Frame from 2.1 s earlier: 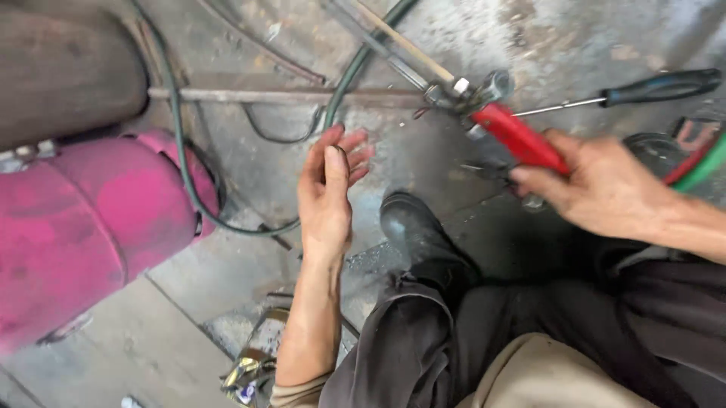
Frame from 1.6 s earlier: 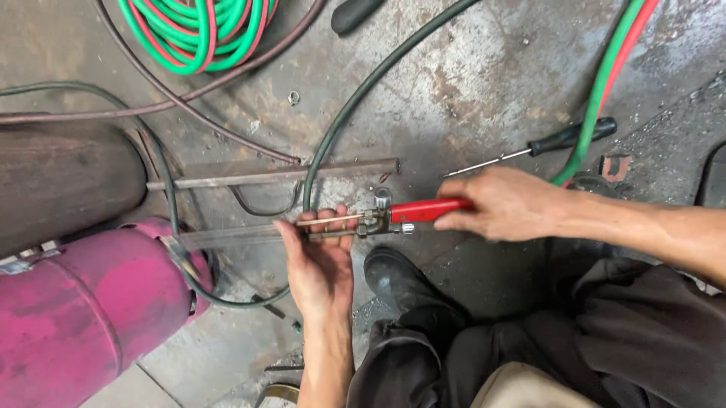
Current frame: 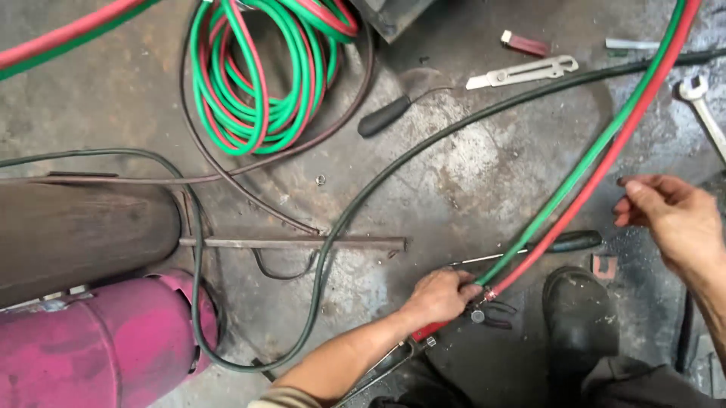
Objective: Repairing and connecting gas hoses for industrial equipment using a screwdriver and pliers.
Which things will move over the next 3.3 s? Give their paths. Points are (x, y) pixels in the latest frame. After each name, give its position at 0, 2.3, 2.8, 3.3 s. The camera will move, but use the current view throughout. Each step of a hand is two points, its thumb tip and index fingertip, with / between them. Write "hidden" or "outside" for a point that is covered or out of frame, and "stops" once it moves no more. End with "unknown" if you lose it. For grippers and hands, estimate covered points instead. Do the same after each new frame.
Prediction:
gas cutting torch with red handle: (420, 334) (388, 315) stops
green and red twin gas hose: (601, 159) (442, 207) stops
black-handled screwdriver: (550, 245) (550, 245) (560, 240) (568, 237)
small metal hose clamp: (320, 180) hidden (290, 172) (300, 165)
left hand: (479, 283)/(472, 275) (319, 176)/(321, 186) (312, 181)/(319, 173) (337, 180)/(344, 166)

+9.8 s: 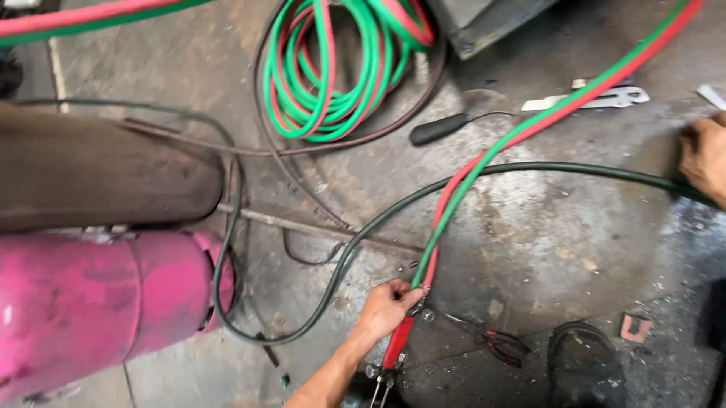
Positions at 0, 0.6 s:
right hand: (690, 146)/(690, 141) (599, 121)/(608, 104)

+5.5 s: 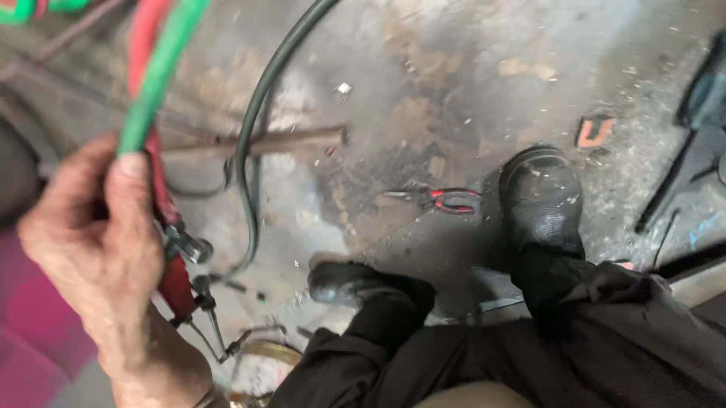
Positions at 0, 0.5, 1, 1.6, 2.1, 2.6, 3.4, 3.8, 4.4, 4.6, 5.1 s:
gas cutting torch with red handle: (181, 300) (250, 359) (253, 342) (265, 305) (265, 283) (271, 282) (278, 268) (280, 263) (276, 273) (277, 266) (282, 268)
green and red twin gas hose: (159, 62) (246, 96) (299, 52) outside (403, 3) outside (395, 26) (389, 48) (395, 30) (409, 18) (394, 65)
left hand: (134, 156)/(136, 140) (245, 264)/(247, 237) (267, 259)/(271, 243) (295, 234)/(291, 212) (305, 235)/(296, 219) (301, 229)/(293, 218) (300, 230)/(293, 216) (301, 229)/(294, 214) (296, 239)/(291, 224) (299, 233)/(290, 221) (263, 269)/(256, 263)

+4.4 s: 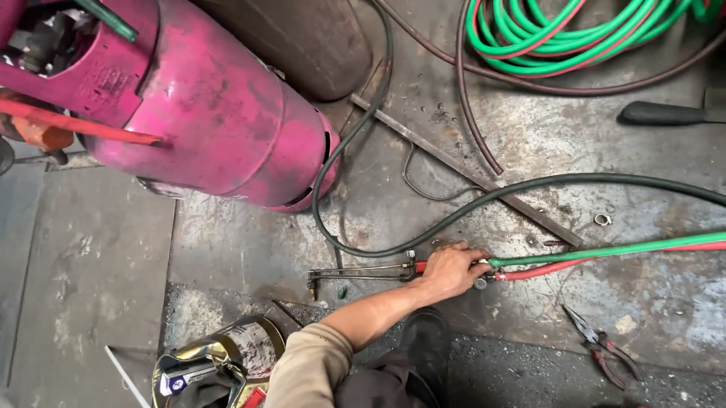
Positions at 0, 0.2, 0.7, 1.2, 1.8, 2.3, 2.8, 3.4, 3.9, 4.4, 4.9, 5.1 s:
gas cutting torch with red handle: (419, 267) (424, 265) (443, 266) stops
green and red twin gas hose: (624, 249) (643, 254) (637, 246) stops
small metal hose clamp: (602, 220) (602, 220) (602, 220) (602, 220) (602, 220) (602, 220) (602, 220) (595, 261) (584, 272) (568, 297) (546, 323) (549, 324)
dark green rubber hose: (493, 195) (493, 195) (493, 195) (482, 205) (475, 188) (449, 178) (438, 149) (503, 187) stops
left hand: (487, 269)/(486, 256) (489, 268)/(483, 255) (446, 256)/(443, 246) (396, 243)/(392, 234) (399, 232)/(392, 232) (363, 195)/(363, 215) (359, 211)/(361, 221) (531, 260)/(532, 252) (566, 270)/(577, 286) (550, 291)/(551, 304) (540, 324)/(539, 328) (547, 326)/(541, 322)

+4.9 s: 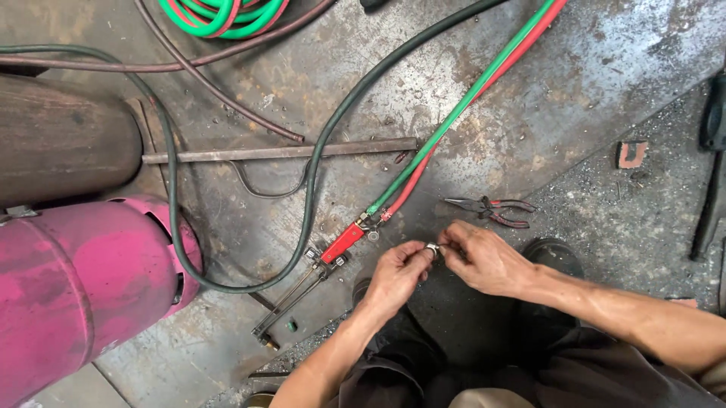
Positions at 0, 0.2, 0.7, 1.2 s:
small metal hose clamp: (432, 249) (438, 245) (451, 249) (457, 246)
left hand: (430, 253)/(434, 255) (434, 252)/(432, 249) (448, 256)/(445, 252) (451, 253)/(449, 248)
right hand: (446, 256)/(447, 247) (446, 251)/(448, 259) (469, 251)/(471, 246) (475, 250)/(476, 246)

